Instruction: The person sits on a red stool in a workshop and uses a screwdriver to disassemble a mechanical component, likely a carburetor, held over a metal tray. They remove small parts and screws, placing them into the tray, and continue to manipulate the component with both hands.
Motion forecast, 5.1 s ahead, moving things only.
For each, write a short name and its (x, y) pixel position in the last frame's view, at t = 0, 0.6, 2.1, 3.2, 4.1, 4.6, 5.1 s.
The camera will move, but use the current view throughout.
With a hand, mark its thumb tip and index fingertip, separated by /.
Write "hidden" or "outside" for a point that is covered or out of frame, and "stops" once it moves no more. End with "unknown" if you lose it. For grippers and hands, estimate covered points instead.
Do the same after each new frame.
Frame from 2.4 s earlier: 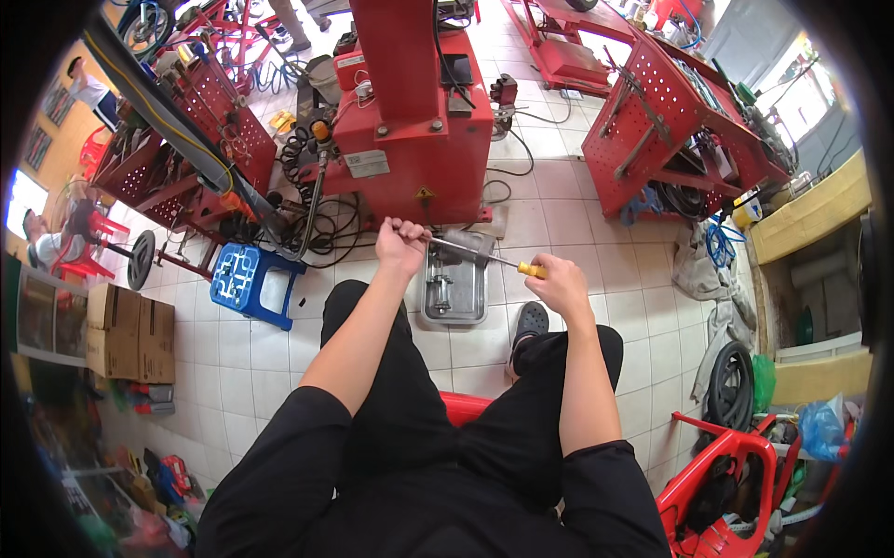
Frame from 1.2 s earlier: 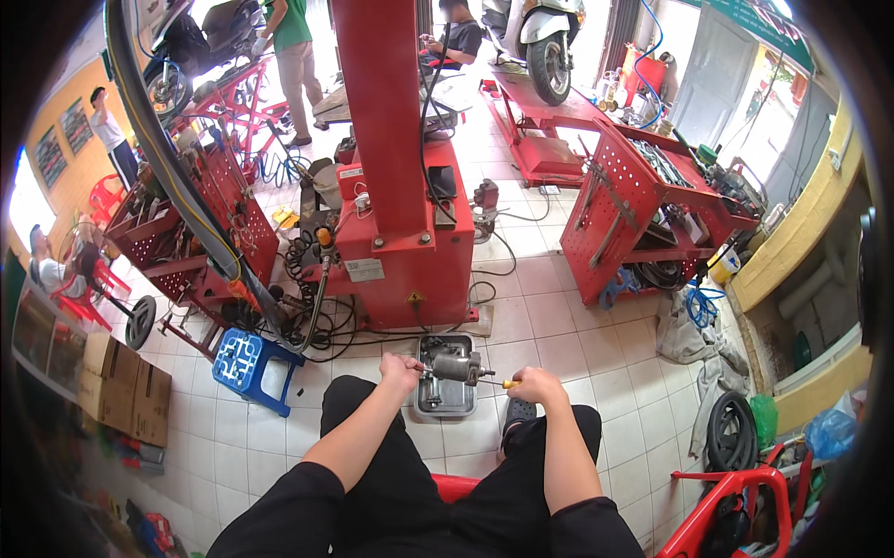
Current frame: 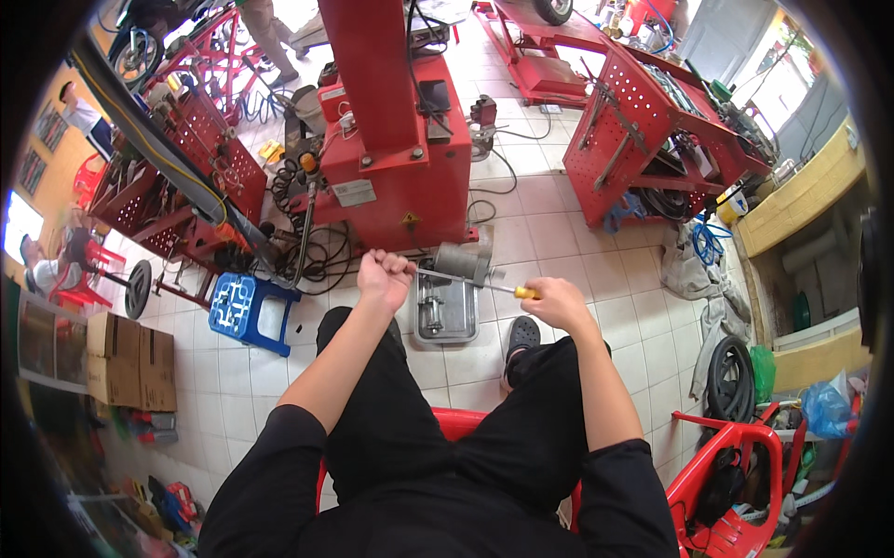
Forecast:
long yellow-handled screwdriver: (482, 283) (482, 287) (551, 274) (523, 277) (522, 280) stops
silver starter motor: (461, 262) (457, 265) (427, 282) hidden (456, 324) stops
left hand: (378, 250)/(379, 260) (381, 255)/(384, 264) (422, 258)/(419, 275) (472, 316)/(455, 318) (438, 287)/(437, 272) stops
right hand: (526, 306)/(526, 298) (523, 307)/(529, 301) (566, 324)/(569, 340) (535, 313)/(535, 310) stops

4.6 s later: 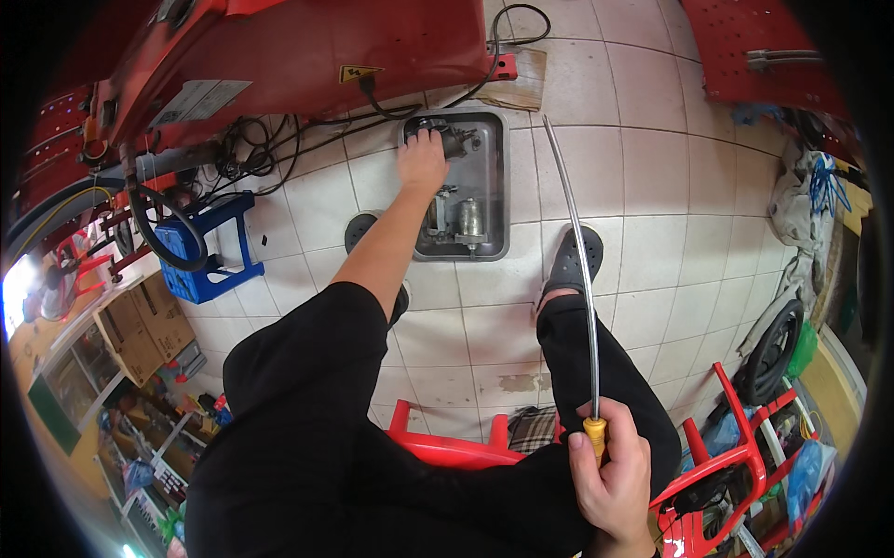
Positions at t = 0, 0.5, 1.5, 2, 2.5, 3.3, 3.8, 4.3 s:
long yellow-handled screwdriver: (588, 293) (584, 288) (729, 363) (733, 339) (684, 323) (535, 183) (548, 159) (557, 169)
dark cylindrical motor body: (451, 144) (444, 146) (479, 184) (477, 172) (478, 171) (473, 177) stops
round metal motor end cap: (427, 127) (427, 127) (427, 127) (427, 127) (427, 127) (427, 133) (511, 157) (537, 173)
left hand: (445, 164)/(434, 138) (446, 164)/(434, 136) (488, 196)/(486, 193) (488, 189)/(461, 180) (482, 187)/(462, 180) (426, 147)/(415, 133) (506, 165)/(501, 170) (456, 144)/(455, 137)
right hand: (577, 434)/(587, 415) (577, 436)/(587, 416) (694, 429)/(668, 416) (679, 432)/(657, 428) (644, 429)/(622, 429) (519, 186)/(526, 207) (522, 158)/(531, 170) (533, 173)/(534, 177)

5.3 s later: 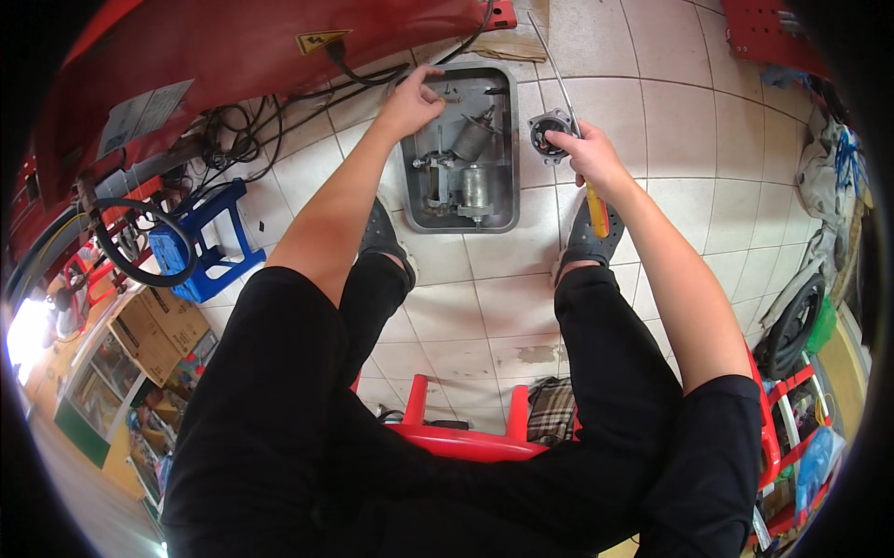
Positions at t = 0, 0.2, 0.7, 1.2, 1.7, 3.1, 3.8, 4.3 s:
long yellow-handled screwdriver: (574, 126) (573, 130) (572, 135) (570, 130) (578, 132) (630, 442) (646, 437) (620, 428)
round metal motor end cap: (552, 135) (552, 141) (551, 148) (547, 143) (547, 164) (534, 448) (514, 444) (541, 422)
small motor brushes and screws: (450, 95) (427, 105) (455, 95) (457, 108) (460, 134) (307, 441) (267, 480) (274, 467)
left hand: (440, 102)/(438, 95) (426, 94)/(430, 97) (464, 100)/(455, 92) (489, 92)/(481, 89) (451, 104)/(478, 111) (384, 339)/(358, 322) (332, 367)/(296, 340) (369, 370)/(311, 333)
right hand: (550, 135)/(551, 138) (547, 139)/(551, 140) (546, 145)/(549, 146) (556, 141)/(552, 145) (560, 157)/(560, 157) (609, 442)/(557, 441) (551, 443)/(551, 416) (582, 430)/(557, 404)

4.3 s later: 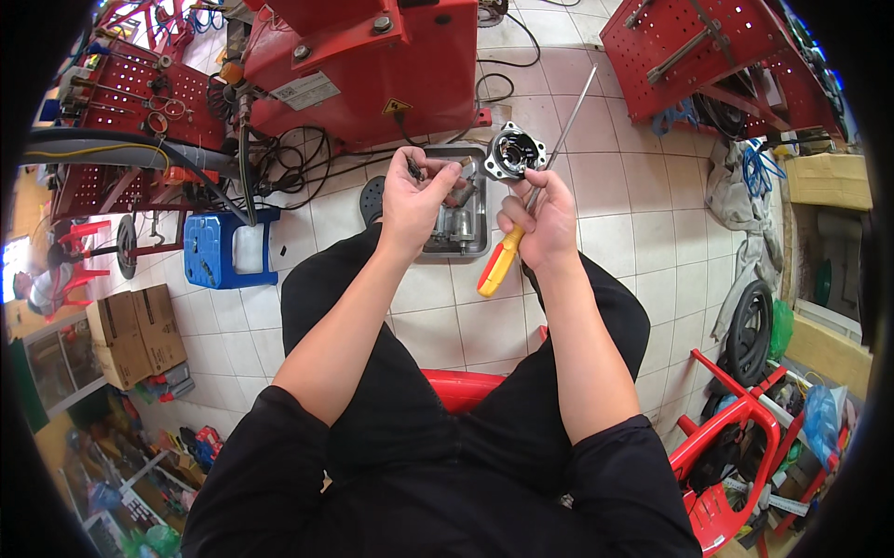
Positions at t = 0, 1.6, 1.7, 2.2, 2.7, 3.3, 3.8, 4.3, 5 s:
long yellow-handled screwdriver: (545, 173) (534, 174) (531, 173) (521, 163) (523, 157) (520, 170) (510, 173) (503, 172) (512, 164)
round metal motor end cap: (514, 153) (493, 159) (488, 159) (474, 166) (475, 166) (476, 171) (472, 181) (461, 183) (464, 181)
small motor brushes and screws: (419, 170) (460, 163) (461, 163) (463, 167) (470, 169) (473, 182) (468, 188) hidden hidden
left hand: (455, 167)/(429, 162) (463, 171)/(435, 171) (469, 176)/(443, 172) (467, 178)/(434, 182) (472, 184)/(439, 183) (464, 181)/(445, 181) (455, 186)/(437, 179) (452, 182)/(427, 168) (466, 181)/(437, 163)
right hand: (531, 172)/(520, 168) (502, 178)/(507, 168) (498, 180)/(504, 170) (481, 189)/(483, 165) (481, 188)/(484, 161) (489, 189)/(485, 176) (483, 193)/(477, 188) (476, 198)/(472, 189) (484, 194)/(485, 167)

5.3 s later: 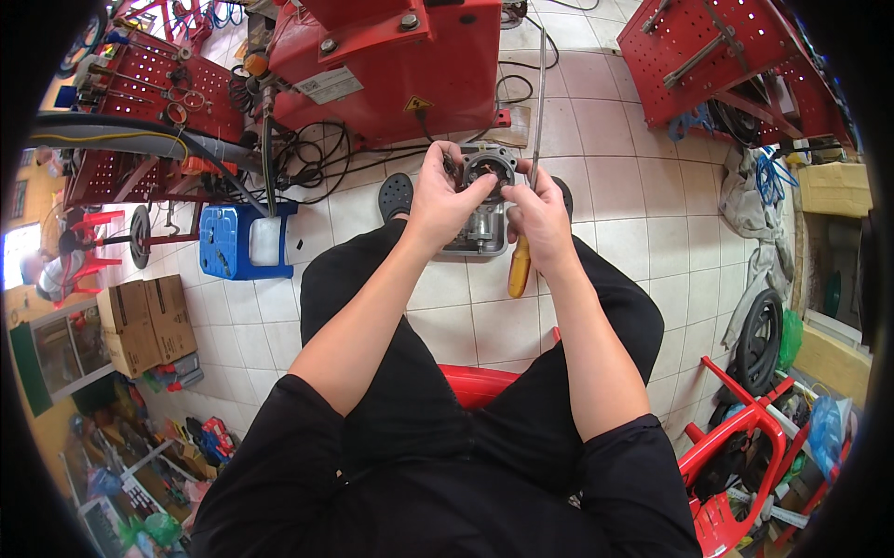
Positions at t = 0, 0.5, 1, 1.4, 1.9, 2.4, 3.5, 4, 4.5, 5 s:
long yellow-handled screwdriver: (536, 162) (537, 159) (527, 159) (515, 163) stops
left hand: (493, 177)/(464, 159) (489, 177)/(463, 161) (486, 183)/(462, 168) (482, 197)/(479, 177) (480, 197)/(470, 181) (478, 192)/(469, 177) (478, 190)/(470, 176) (472, 185)/(458, 172) (470, 185)/(458, 173) (479, 192)/(467, 178)
right hand: (508, 188)/(509, 164) (507, 186)/(507, 165) (504, 188)/(505, 169) (500, 196)/(495, 183) (498, 198)/(492, 188) (499, 196)/(496, 184) (498, 198)/(490, 181) (503, 195)/(496, 177) (501, 197)/(494, 179) (498, 194)/(500, 184)

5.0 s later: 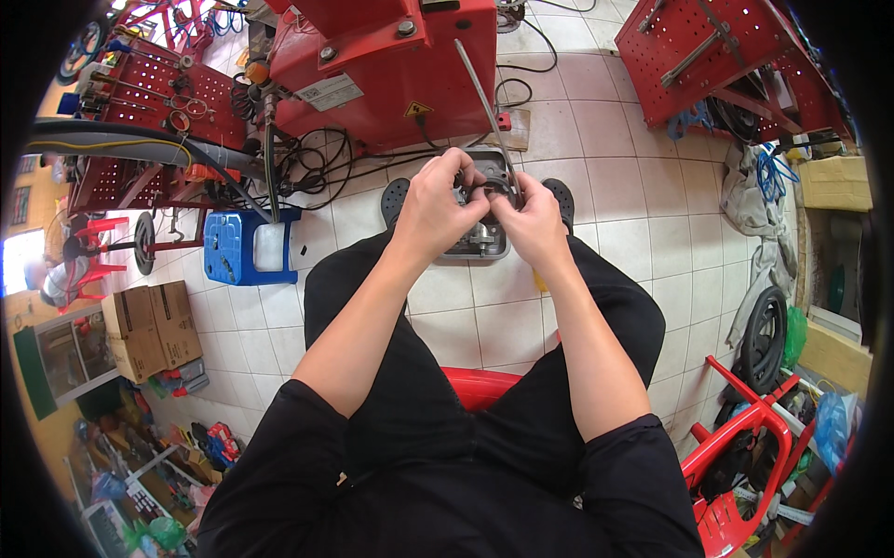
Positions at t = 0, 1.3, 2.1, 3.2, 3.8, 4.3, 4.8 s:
long yellow-handled screwdriver: (510, 165) (501, 184) (507, 164) (530, 156) stops
left hand: (477, 195)/(465, 181) (486, 197)/(467, 184) (455, 148)/(461, 134) (466, 159)/(470, 149) (456, 158)/(472, 142) (457, 150)/(476, 145) (464, 155)/(477, 143)
right hand: (496, 197)/(498, 187) (502, 198)/(514, 181) (504, 189)/(504, 169) (502, 181)/(499, 169) (498, 186)/(493, 177) (500, 185)/(491, 165) (502, 184)/(494, 162)

